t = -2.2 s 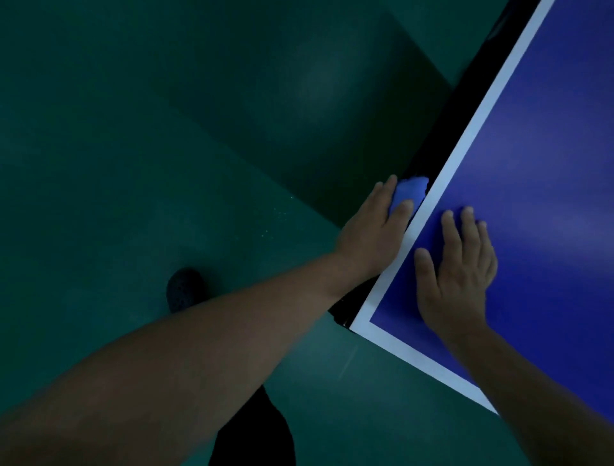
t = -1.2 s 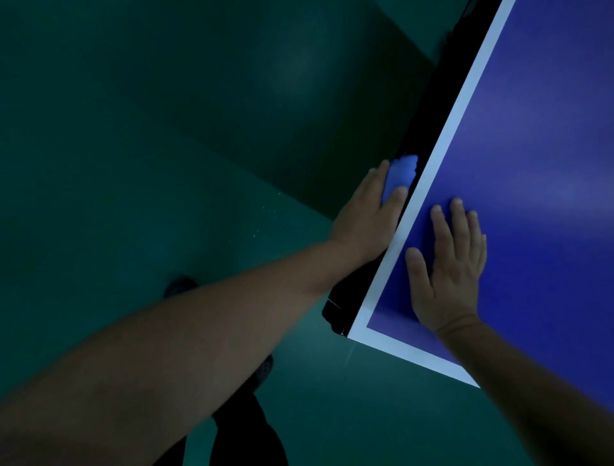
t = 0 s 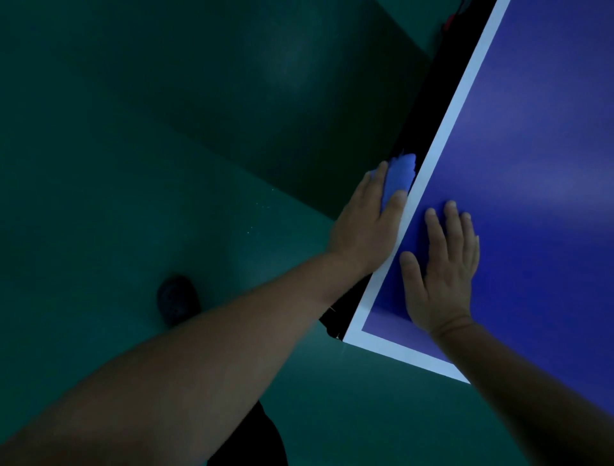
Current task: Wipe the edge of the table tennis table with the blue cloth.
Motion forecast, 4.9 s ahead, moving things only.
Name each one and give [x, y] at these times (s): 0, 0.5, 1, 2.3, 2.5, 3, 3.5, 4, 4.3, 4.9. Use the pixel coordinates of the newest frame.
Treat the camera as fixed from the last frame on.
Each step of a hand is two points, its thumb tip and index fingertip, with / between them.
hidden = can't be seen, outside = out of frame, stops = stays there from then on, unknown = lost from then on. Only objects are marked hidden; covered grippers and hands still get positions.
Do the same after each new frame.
blue cloth: [397, 178] [402, 174] [393, 206] [447, 67] [431, 101] [458, 54] [455, 75] [448, 63] outside outside
left hand: [400, 188]/[383, 162] [406, 186]/[384, 157] [404, 221]/[389, 177] [448, 73]/[442, 50] [435, 113]/[431, 81] [462, 55]/[451, 40] [474, 87]/[470, 57] [469, 82]/[465, 50] outside outside
right hand: [408, 248]/[434, 209] [408, 247]/[433, 209] [467, 157]/[485, 134] [476, 121]/[500, 98] [476, 120]/[500, 97] [476, 121]/[501, 96] [474, 124]/[498, 102] outside outside outside

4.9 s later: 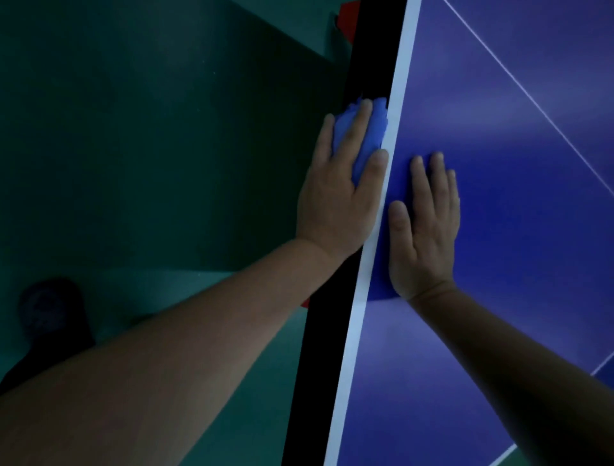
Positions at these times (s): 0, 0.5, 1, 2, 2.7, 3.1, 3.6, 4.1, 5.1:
blue cloth: [361, 135] [349, 150] [332, 252] [375, 88] outside outside outside outside outside
left hand: [380, 146]/[365, 96] [365, 160]/[358, 113] [366, 281]/[353, 232] [404, 94]/[381, 48] outside outside [432, 3]/outside outside outside
right hand: [400, 200]/[423, 158] [403, 198]/[425, 158] [401, 198]/[421, 160] [406, 173]/[415, 148] outside outside outside outside outside

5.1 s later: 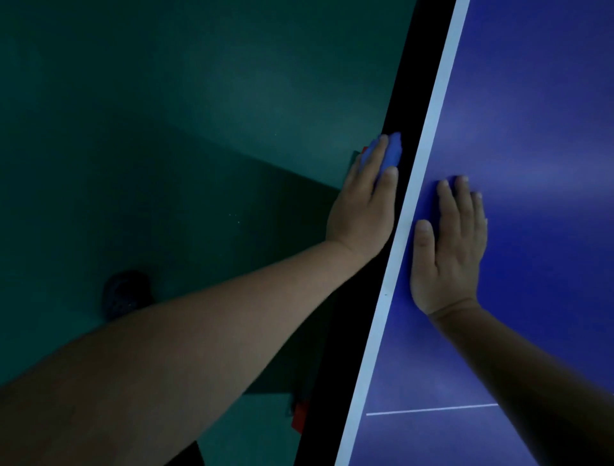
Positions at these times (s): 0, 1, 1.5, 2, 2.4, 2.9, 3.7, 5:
blue cloth: [384, 156] [382, 174] [366, 272] [393, 190] [428, 25] [425, 24] outside outside
left hand: [391, 165]/[384, 133] [383, 184]/[382, 153] [386, 296]/[379, 248] [422, 209]/[406, 159] [446, 28]/outside [432, 26]/[423, 10] outside outside
right hand: [428, 220]/[449, 183] [428, 221]/[447, 185] [429, 220]/[447, 185] [427, 215]/[440, 187] [491, 6]/outside outside outside outside

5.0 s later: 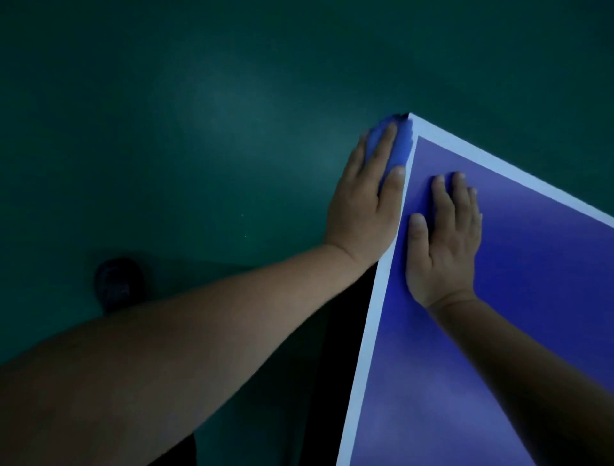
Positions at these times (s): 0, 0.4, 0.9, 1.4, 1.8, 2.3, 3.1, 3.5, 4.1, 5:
blue cloth: [390, 148] [369, 189] [374, 167] [368, 147] [365, 222] [362, 208] [399, 101] [436, 129] [473, 136] [503, 167]
left hand: [394, 164]/[384, 124] [381, 201]/[368, 167] [389, 172]/[376, 148] [373, 153]/[369, 135] [376, 241]/[367, 202] [371, 224]/[363, 188] [407, 93]/[411, 81] [444, 115]/[444, 130] [479, 134]/[483, 143] [513, 157]/[502, 171]
right hand: [419, 217]/[440, 179] [421, 187]/[441, 154] [422, 189]/[441, 154] [420, 189]/[440, 155] [420, 189]/[440, 154] [420, 187]/[440, 155] [429, 182]/[455, 164] [494, 176]/[502, 196] [501, 180]/[515, 205] [496, 185]/[511, 208]

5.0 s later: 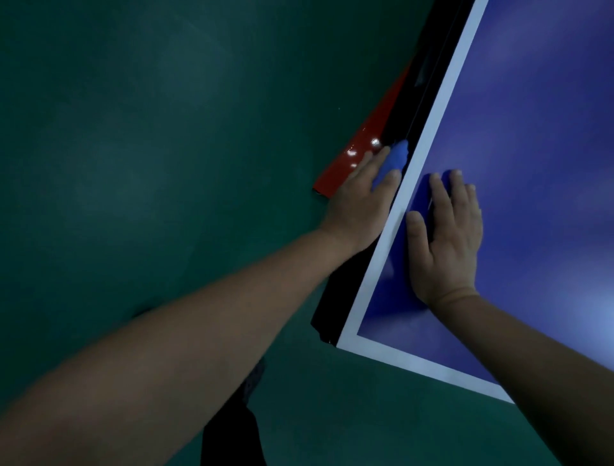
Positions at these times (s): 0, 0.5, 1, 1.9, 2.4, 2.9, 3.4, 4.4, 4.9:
blue cloth: [391, 164] [403, 162] [379, 207] [420, 114] [451, 40] [451, 7] [425, 63] [427, 73] outside
left hand: [394, 168]/[388, 145] [409, 169]/[394, 139] [388, 211]/[376, 178] [425, 121]/[413, 94] [452, 46]/[437, 32] outside/[440, 3] [434, 53]/[419, 52] [449, 78]/[431, 62] [477, 4]/outside
right hand: [415, 211]/[438, 176] [417, 212]/[439, 178] [414, 211]/[435, 178] [472, 72]/[489, 55] [473, 74]/[492, 55] [471, 76]/[489, 56] [472, 74]/[489, 56] [473, 71]/[485, 60] outside

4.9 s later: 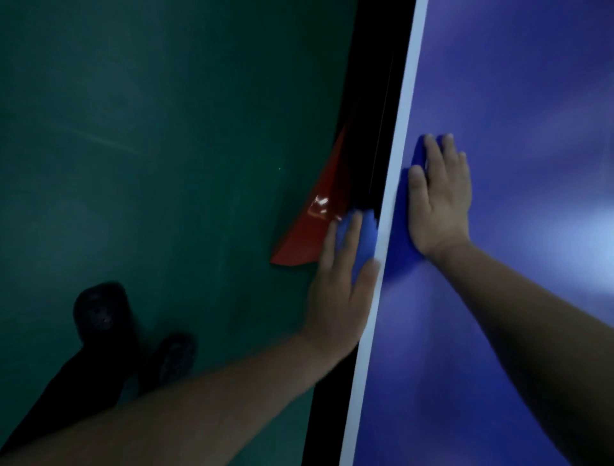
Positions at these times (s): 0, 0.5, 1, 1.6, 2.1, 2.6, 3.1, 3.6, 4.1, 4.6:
blue cloth: [357, 240] [373, 143] [377, 93] [381, 81] [385, 78] [398, 36] outside outside outside outside
left hand: [378, 256]/[360, 209] [388, 151]/[370, 117] [385, 92]/[377, 76] [387, 81]/[373, 73] [399, 82]/[370, 66] [417, 47]/[396, 11] [430, 6]/outside outside outside outside
right hand: [420, 166]/[431, 137] [419, 167]/[433, 140] [418, 169]/[433, 140] [418, 168]/[432, 141] [422, 131]/[427, 122] outside outside outside outside outside

